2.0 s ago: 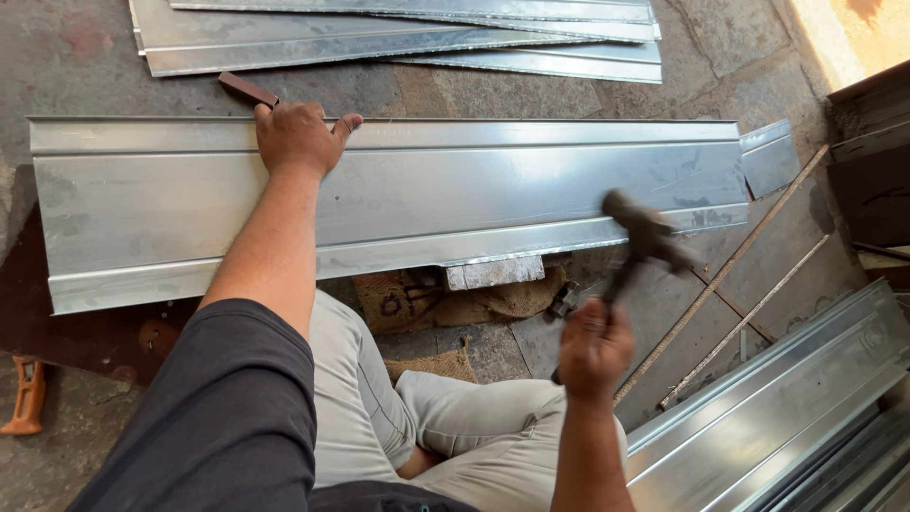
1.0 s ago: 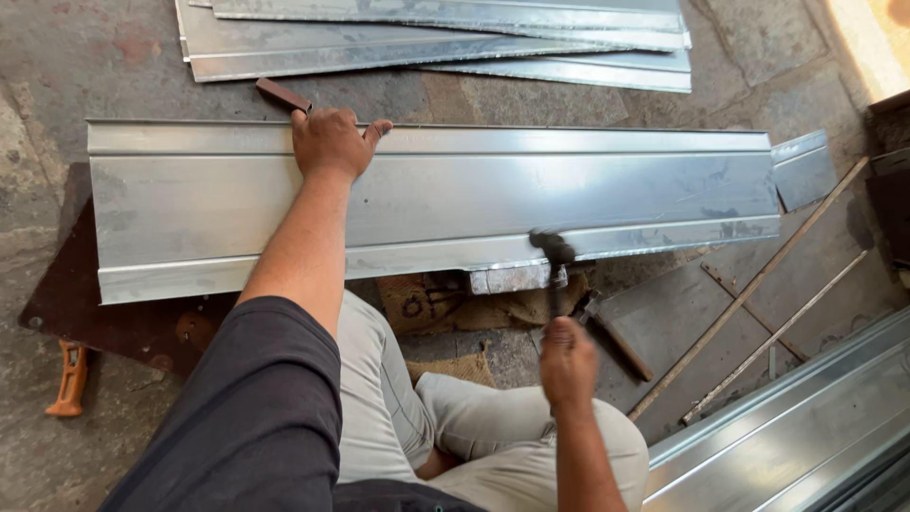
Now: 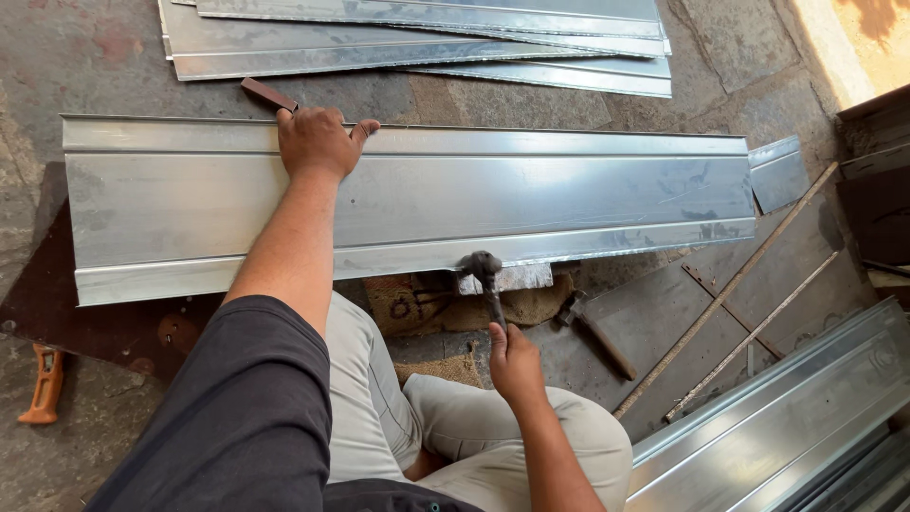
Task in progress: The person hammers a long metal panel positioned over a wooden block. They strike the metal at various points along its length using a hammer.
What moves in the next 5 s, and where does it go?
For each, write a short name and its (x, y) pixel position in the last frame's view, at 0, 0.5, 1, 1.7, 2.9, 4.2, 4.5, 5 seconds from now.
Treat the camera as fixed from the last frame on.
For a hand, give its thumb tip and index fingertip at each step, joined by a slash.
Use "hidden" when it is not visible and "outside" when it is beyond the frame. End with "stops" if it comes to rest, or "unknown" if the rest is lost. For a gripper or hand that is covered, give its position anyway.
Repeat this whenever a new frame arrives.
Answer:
long galvanized metal panel: (415, 199) (414, 203) (461, 198) (484, 216) (540, 207) (487, 185) (473, 187) (532, 182)
dark-handled ball-peen hammer: (493, 302) (553, 324) (529, 297) (543, 298) (582, 323) (554, 302) (558, 307) (657, 297)
left hand: (379, 125)/(335, 141) (381, 127)/(337, 142) (432, 127)/(394, 137) (349, 178)/(314, 129) (324, 294)/(310, 224) (435, 172)/(414, 88) (450, 140)/(403, 120) (449, 113)/(403, 134)
right hand: (510, 326)/(510, 333) (529, 339)/(524, 338) (529, 318)/(531, 340) (537, 317)/(541, 336) (570, 319)/(564, 333) (538, 310)/(540, 321) (539, 320)/(539, 329) (627, 328)/(622, 330)

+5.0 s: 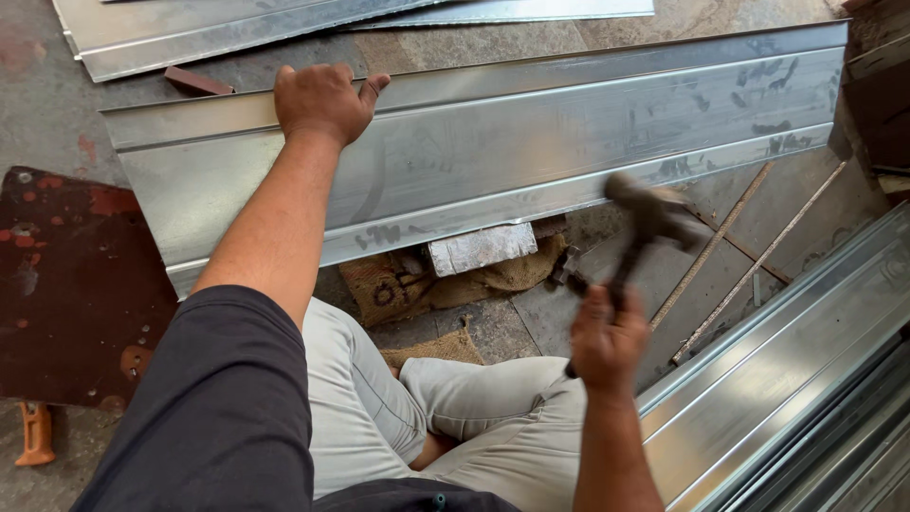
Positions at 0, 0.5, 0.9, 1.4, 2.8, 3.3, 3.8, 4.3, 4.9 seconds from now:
long galvanized metal panel: (491, 148) (480, 151) (476, 160) (488, 163) (497, 157) (491, 163) (466, 168) stops
dark-handled ball-peen hammer: (630, 259) (529, 268) (828, 434) (834, 395) (476, 286) (477, 292) (796, 401) (768, 365) (662, 315)
left hand: (389, 83)/(343, 112) (386, 86)/(344, 114) (395, 90)/(355, 114) (401, 97)/(363, 121) (407, 95)/(370, 117) (404, 100)/(366, 123) (389, 104)/(353, 125) (393, 101)/(353, 132) (395, 102)/(354, 132)
right hand: (601, 296)/(597, 297) (544, 290)/(551, 300) (761, 378)/(754, 355) (783, 371)/(741, 349) (502, 319)/(498, 326) (504, 324)/(500, 329) (682, 357)/(657, 332) (681, 359)/(642, 325) (603, 326)/(590, 315)

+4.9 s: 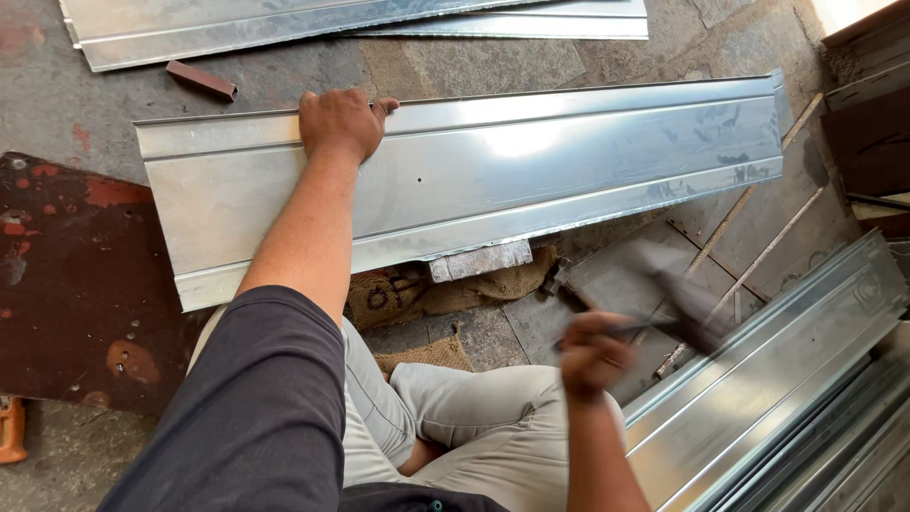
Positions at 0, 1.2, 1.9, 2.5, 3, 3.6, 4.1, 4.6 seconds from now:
dark-handled ball-peen hammer: (651, 324) (519, 276) (475, 298) (668, 362) (560, 276) (563, 268) (537, 274) (514, 284)
left hand: (399, 100)/(355, 128) (394, 101)/(353, 114) (397, 104)/(361, 114) (392, 113)/(356, 121) (389, 103)/(352, 112) (384, 110)/(348, 122) stops
right hand: (595, 334)/(582, 322) (516, 310)/(519, 325) (486, 325)/(495, 333) (599, 348)/(578, 345) (552, 282)/(565, 275) (551, 283)/(570, 258) (530, 288)/(535, 273) (521, 291)/(527, 271)

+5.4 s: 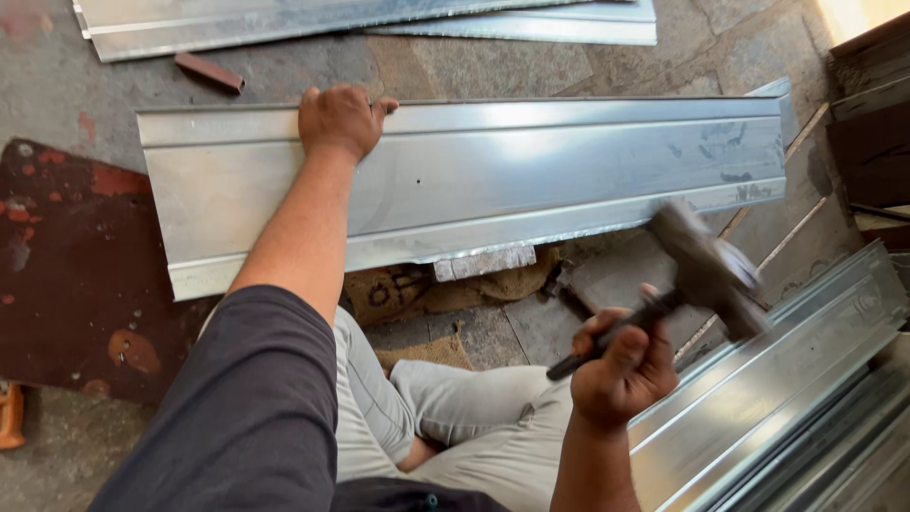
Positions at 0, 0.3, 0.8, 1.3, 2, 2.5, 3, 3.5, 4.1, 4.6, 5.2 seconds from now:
long galvanized metal panel: (472, 176) (475, 177) (481, 176) (484, 174) (485, 176) (485, 179) (485, 180) (480, 179) (480, 182) (549, 172) (579, 157)
dark-handled ball-peen hammer: (661, 306) (508, 289) (496, 292) (506, 294) (517, 278) (497, 280) (480, 287) (473, 287) (510, 292) (583, 322) (564, 308)
left hand: (398, 101)/(361, 118) (399, 105)/(361, 121) (401, 108)/(364, 126) (402, 105)/(365, 121) (401, 108)/(364, 122) (400, 109)/(364, 123) (400, 110)/(361, 124) (372, 133)/(351, 100) (180, 186)/(138, 192) (301, 173)/(265, 183) (331, 183)/(296, 202)
right hand: (623, 342)/(633, 300) (506, 306)/(512, 289) (502, 305)/(504, 298) (497, 314)/(503, 294) (512, 304)/(515, 281) (499, 306)/(506, 281) (481, 314)/(488, 291) (473, 300)/(477, 288) (509, 307)/(499, 302) (576, 322)/(569, 329) (553, 317)/(548, 321)

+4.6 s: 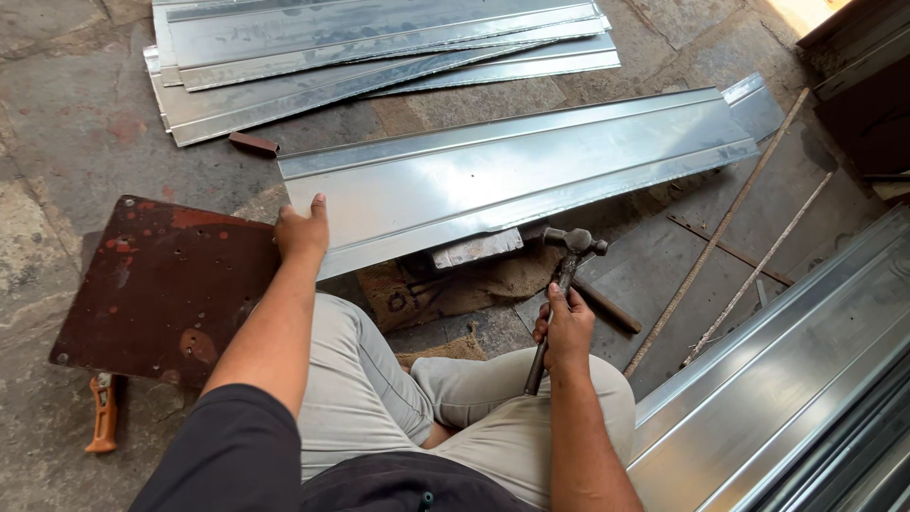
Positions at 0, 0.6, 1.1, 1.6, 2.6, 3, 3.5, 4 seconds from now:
long galvanized metal panel: (523, 172) (545, 155) (546, 154) (544, 151) (546, 158) (545, 151) (544, 158) (543, 159)
dark-handled ball-peen hammer: (562, 284) (545, 277) (644, 227) (534, 247) (700, 281) (720, 202) (612, 196) (529, 239)
left hand: (322, 197)/(297, 211) (345, 202)/(321, 222) (349, 192)/(325, 209) (355, 196)/(331, 209) (359, 199)/(340, 211) (357, 195)/(336, 208) (360, 200)/(341, 215) (362, 200)/(343, 213)
right hand: (555, 285)/(551, 293) (536, 285)/(533, 291) (628, 257)/(629, 252) (537, 263)/(542, 255) (613, 252)/(615, 244) (666, 223)/(660, 224) (592, 246)/(597, 232) (532, 265)/(530, 266)

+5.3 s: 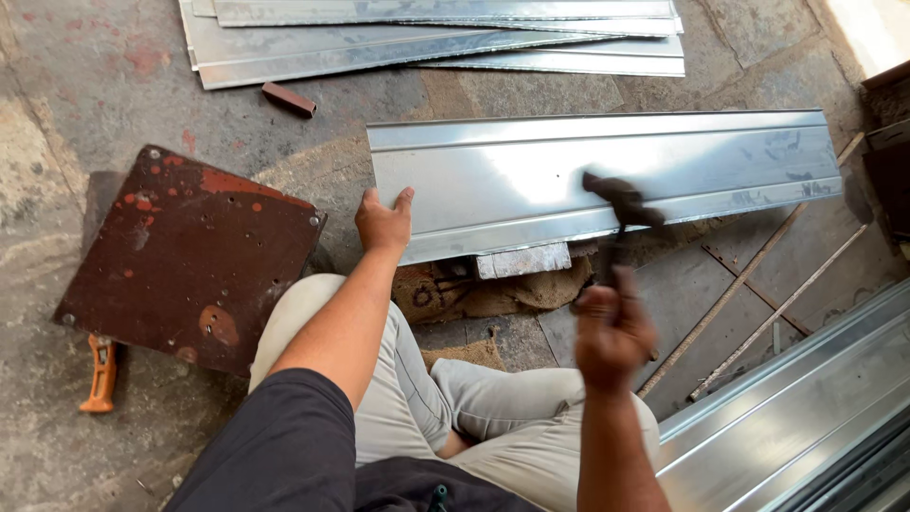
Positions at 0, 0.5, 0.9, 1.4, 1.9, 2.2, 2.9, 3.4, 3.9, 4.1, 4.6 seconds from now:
long galvanized metal panel: (609, 175) (602, 171) (599, 172) (595, 175) (595, 171) (589, 176) (597, 175) stops
dark-handled ball-peen hammer: (616, 249) (541, 274) (827, 313) (700, 256) (669, 246) (574, 271) (632, 242) (610, 253) (579, 256) (758, 263) (678, 248)
left hand: (410, 191)/(391, 199) (400, 187)/(376, 198) (385, 181)/(360, 193) (383, 180)/(358, 192) (384, 181)/(360, 192) (384, 184)/(362, 196) (387, 182)/(365, 192) (388, 183)/(365, 194) (389, 183)/(366, 195) (394, 184)/(371, 195) (397, 185)/(374, 197)
right hand: (594, 299)/(606, 269) (535, 307)/(541, 293) (744, 325)/(769, 300) (657, 277)/(675, 256) (636, 271)/(646, 253) (575, 279)/(585, 265) (613, 274)/(630, 252) (597, 279)/(618, 254) (574, 278)/(595, 251) (685, 287)/(698, 268) (645, 282)/(660, 258)

